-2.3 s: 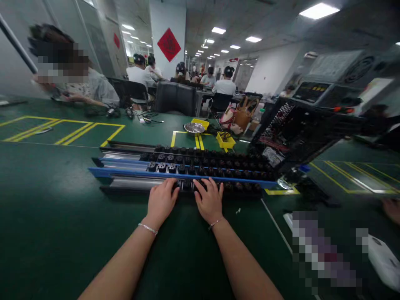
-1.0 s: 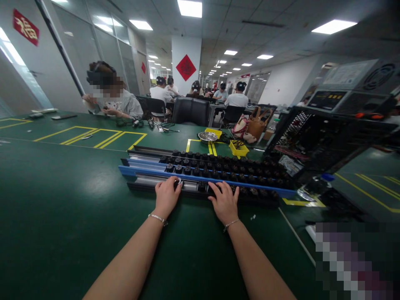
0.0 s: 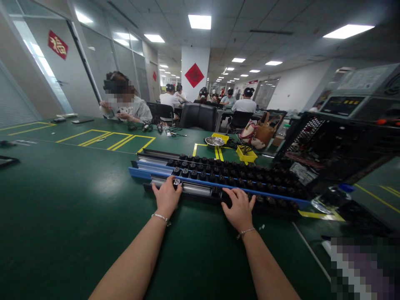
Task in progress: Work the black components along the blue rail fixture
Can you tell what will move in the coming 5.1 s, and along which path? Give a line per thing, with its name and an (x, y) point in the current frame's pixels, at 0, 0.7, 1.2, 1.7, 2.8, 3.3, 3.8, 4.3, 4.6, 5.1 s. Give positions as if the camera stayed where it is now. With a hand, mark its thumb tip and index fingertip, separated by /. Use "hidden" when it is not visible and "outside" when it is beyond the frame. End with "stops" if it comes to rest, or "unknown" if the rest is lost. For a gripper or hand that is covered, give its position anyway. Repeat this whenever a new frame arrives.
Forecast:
black plastic socket clip: (176, 183) (167, 181) (160, 180) (156, 179) (145, 177) (113, 175) (89, 181) (65, 188) stops
left hand: (179, 185)/(174, 177) (169, 183)/(165, 177) (163, 181)/(159, 176) (159, 179)/(155, 175) (149, 177)/(145, 172) (116, 177)/(110, 172) unknown

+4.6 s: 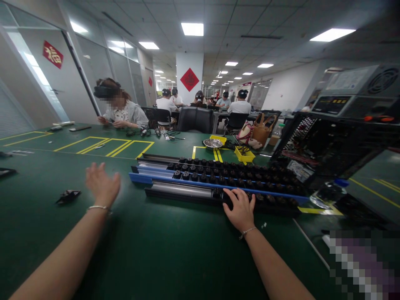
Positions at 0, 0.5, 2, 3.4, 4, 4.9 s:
black plastic socket clip: (217, 194) (217, 195) (196, 191) (162, 187) (155, 184) (91, 191)
left hand: (119, 174)/(106, 167) (218, 196)/(221, 189) (197, 191)/(198, 186) (163, 186)/(165, 180) (155, 184)/(156, 178) (92, 191)/(88, 188)

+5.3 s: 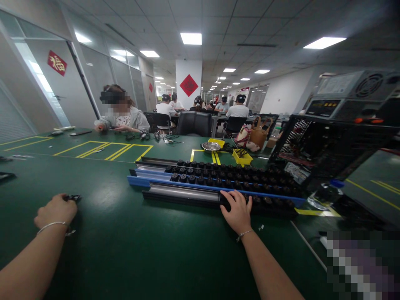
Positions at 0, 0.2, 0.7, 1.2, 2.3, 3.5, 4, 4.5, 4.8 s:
black plastic socket clip: (223, 198) (223, 198) (223, 198) (223, 197) (217, 195) (209, 194) (205, 194) (198, 193) (194, 192)
left hand: (73, 198)/(69, 196) (73, 198)/(74, 197) (138, 174)/(135, 168) (225, 200)/(220, 192) (219, 197)/(215, 192) (211, 195)/(207, 189) (207, 195)/(203, 190) (201, 193)/(197, 188) (197, 193)/(193, 188)
right hand: (224, 205)/(222, 192) (224, 205)/(222, 193) (225, 205)/(227, 193) (232, 205)/(230, 193) (234, 200)/(229, 194) (234, 200)/(233, 192) stops

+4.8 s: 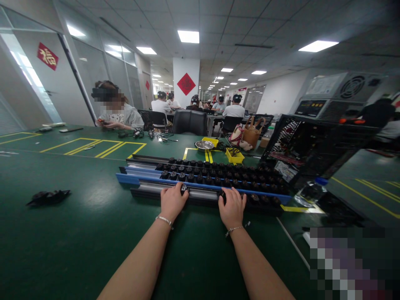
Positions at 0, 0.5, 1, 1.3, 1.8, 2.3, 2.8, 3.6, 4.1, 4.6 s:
black plastic socket clip: (184, 190) (181, 188) (177, 188) (175, 187) (155, 185) (138, 182) (97, 185) (77, 187) (60, 189) (60, 189)
left hand: (186, 190)/(183, 186) (184, 190)/(179, 184) (181, 189)/(174, 186) (179, 188)/(173, 185) (160, 186)/(154, 185) (141, 182)/(135, 183) (102, 184)/(96, 186) unknown
right hand: (222, 197)/(222, 190) (223, 197)/(222, 190) (223, 197)/(222, 189) (223, 197)/(221, 189) (223, 197)/(222, 189) (223, 197)/(221, 190) (223, 197)/(221, 190) (223, 197)/(224, 189) (232, 201)/(230, 188) (233, 201)/(231, 190)

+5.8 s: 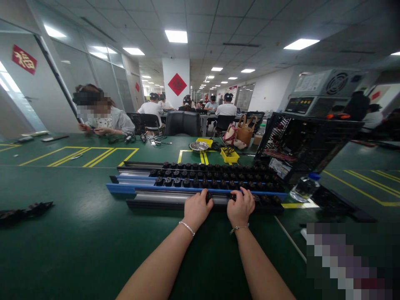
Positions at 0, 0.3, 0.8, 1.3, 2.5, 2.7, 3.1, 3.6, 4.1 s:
black plastic socket clip: (208, 197) (204, 197) (190, 197) (182, 196) (164, 195) (161, 194) (152, 194) (145, 194) (138, 193)
left hand: (211, 200)/(207, 193) (206, 200)/(202, 192) (192, 198)/(189, 191) (184, 197)/(181, 191) (165, 195)/(163, 190) (162, 195)/(160, 189) (154, 195)/(152, 189) (148, 194)/(146, 189) (140, 193)/(138, 188)

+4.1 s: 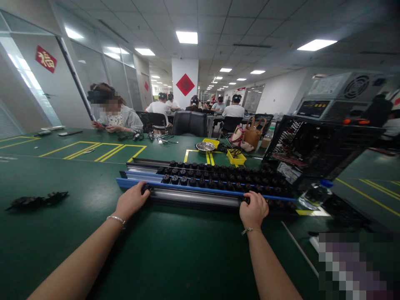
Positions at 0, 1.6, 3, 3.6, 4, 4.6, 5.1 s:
black plastic socket clip: (146, 189) (60, 197) stops
black plastic socket clip: (246, 200) (246, 200) (242, 203) (229, 201) (226, 200) (223, 200) (219, 199)
left hand: (148, 189)/(146, 184) (104, 167)/(95, 161) (242, 215)/(246, 202) (230, 214)/(235, 200) (227, 213)/(233, 200) (223, 213)/(229, 200) (219, 212)/(224, 199)

